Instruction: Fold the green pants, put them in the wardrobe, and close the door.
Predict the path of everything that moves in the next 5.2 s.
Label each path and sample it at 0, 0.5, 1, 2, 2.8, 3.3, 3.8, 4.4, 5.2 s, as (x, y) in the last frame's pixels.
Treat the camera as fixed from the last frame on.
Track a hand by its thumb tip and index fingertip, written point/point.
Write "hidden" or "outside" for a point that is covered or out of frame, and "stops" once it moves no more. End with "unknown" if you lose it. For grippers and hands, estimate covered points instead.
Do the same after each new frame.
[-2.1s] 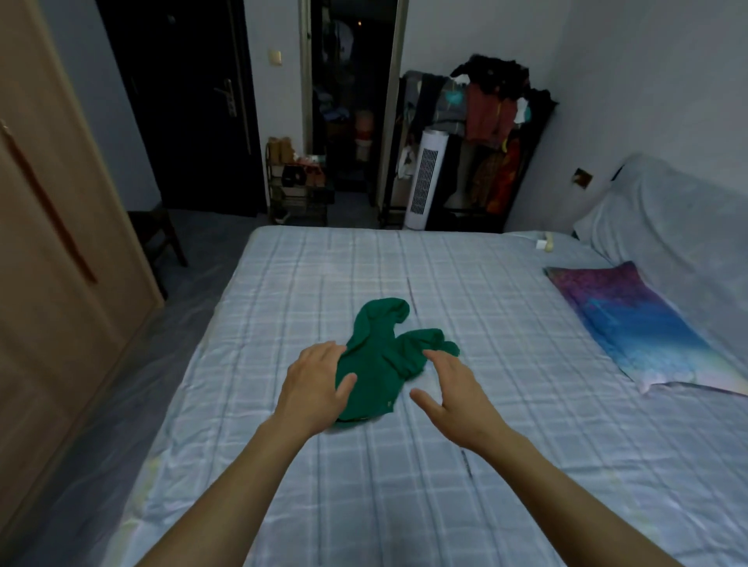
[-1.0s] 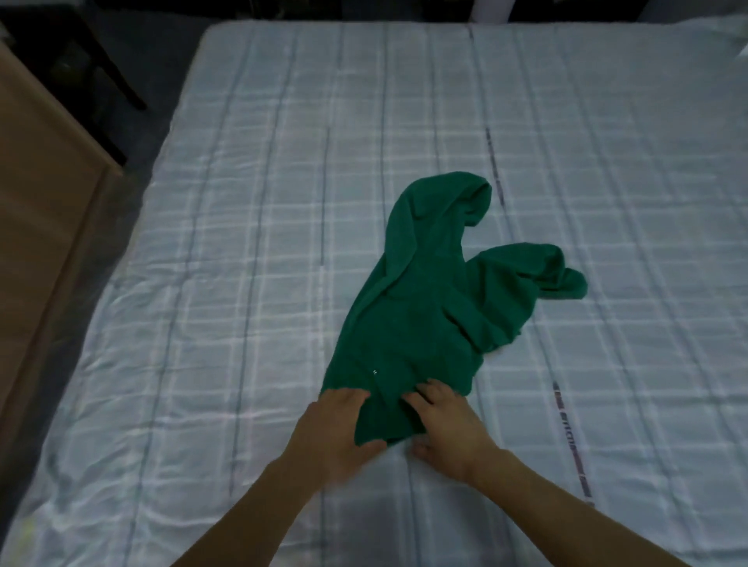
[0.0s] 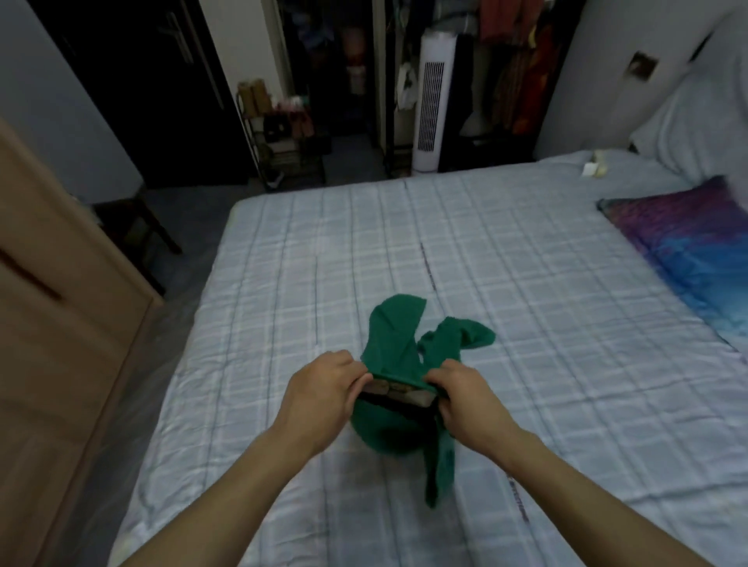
green pants: (403, 403) (449, 508) outside outside outside outside outside outside outside
left hand: (367, 370)/(363, 387) (405, 462)/(383, 447) outside unknown
right hand: (448, 399)/(427, 392) (538, 451)/(533, 456) outside unknown

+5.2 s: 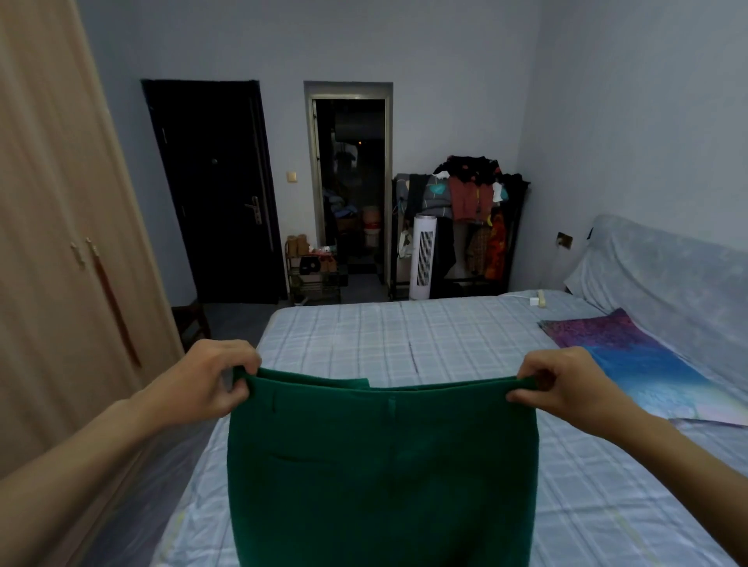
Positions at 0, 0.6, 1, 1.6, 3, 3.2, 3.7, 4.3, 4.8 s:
green pants: (383, 477) (391, 470) (401, 469) (393, 467) (382, 500) (395, 481) (417, 455) (416, 396) (467, 383)
left hand: (243, 381)/(247, 382) (268, 384)/(281, 382) (263, 386)/(271, 387) (264, 388)/(258, 378) (370, 376)/(384, 367) (355, 396)/(351, 355) (367, 413)/(368, 386) (397, 271)/(392, 242) (415, 296)/(410, 274)
right hand: (513, 402)/(529, 394) (511, 376)/(528, 371) (521, 381)/(525, 371) (515, 370)/(518, 351) (389, 399)/(395, 392) (410, 385)/(408, 378) (453, 350)/(446, 341) (518, 255)/(520, 241) (537, 267)/(532, 248)

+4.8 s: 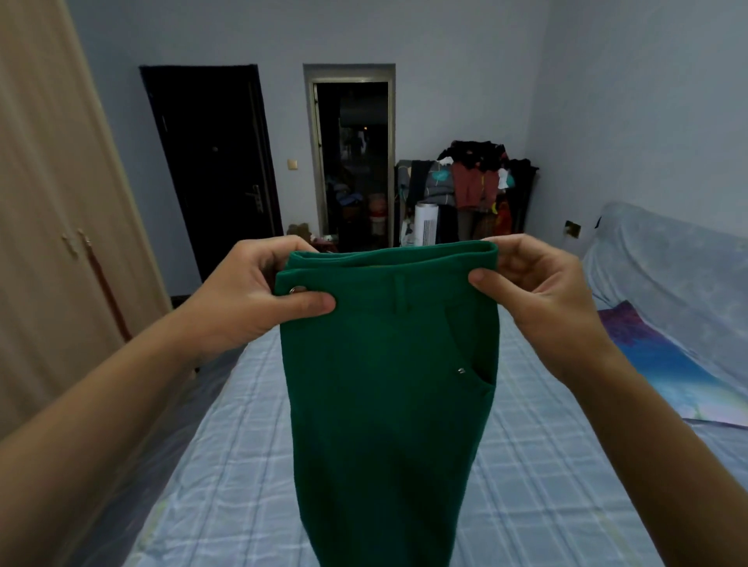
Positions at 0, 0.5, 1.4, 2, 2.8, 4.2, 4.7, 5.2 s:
green pants: (386, 403) (370, 345) (378, 512) (368, 547) (367, 562) outside outside outside
left hand: (330, 304)/(331, 278) (345, 258)/(341, 245) (322, 512)/(327, 488) (338, 524)/(336, 502) (334, 517)/(323, 493) outside outside outside
right hand: (473, 272)/(472, 248) (423, 248)/(423, 239) (425, 475)/(423, 461) (412, 491)/(411, 479) (399, 516)/(408, 499) outside outside/(416, 557) outside

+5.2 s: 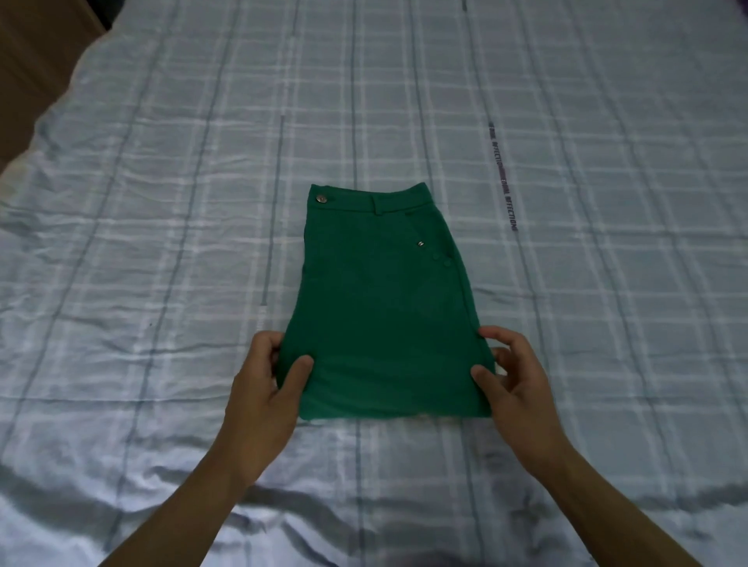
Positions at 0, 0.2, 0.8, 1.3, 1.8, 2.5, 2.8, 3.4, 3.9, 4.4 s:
green pants: (381, 310) (383, 313) (381, 318) (378, 315) (377, 252) (374, 246) (374, 246) (376, 247) (329, 225) hidden
left hand: (305, 354)/(302, 348) (311, 355)/(303, 349) (367, 374)/(359, 329) (325, 439)/(337, 390) (309, 261)/(319, 250) (360, 237)/(359, 209) (362, 238)/(361, 204) (333, 315)/(354, 252) (222, 251)/(246, 194) unknown
right hand: (477, 368)/(479, 336) (481, 367)/(479, 338) (393, 363)/(406, 315) (452, 428)/(429, 380) (451, 256)/(449, 250) (379, 239)/(385, 207) (378, 244)/(383, 206) (409, 296)/(394, 243) (395, 227)/(359, 172) unknown

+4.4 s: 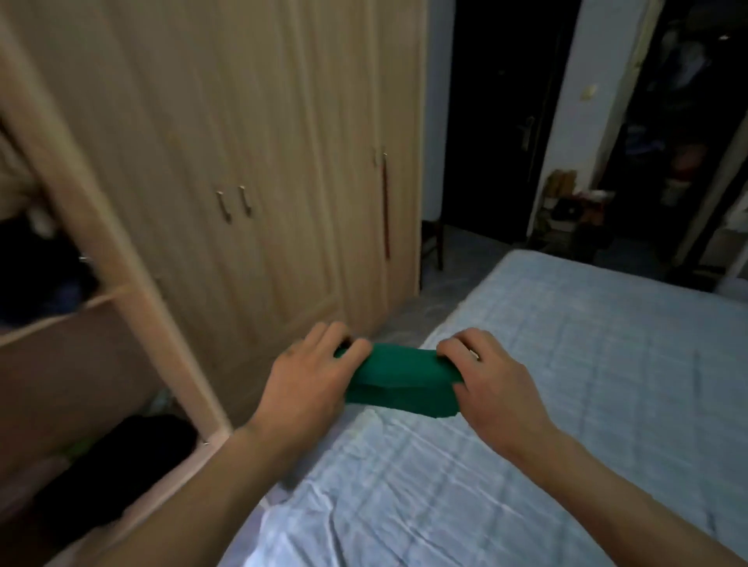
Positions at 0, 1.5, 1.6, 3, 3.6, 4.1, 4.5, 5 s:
green pants: (401, 379) outside outside outside (3, 533) (15, 541) stops
left hand: (345, 390)/(362, 356) outside outside outside outside (21, 563)/(3, 549) (14, 556)/outside outside
right hand: (460, 381)/(444, 358) outside outside (25, 507)/(7, 506) (50, 522)/(31, 524) (30, 549)/(16, 533) (24, 547)/(10, 530) outside

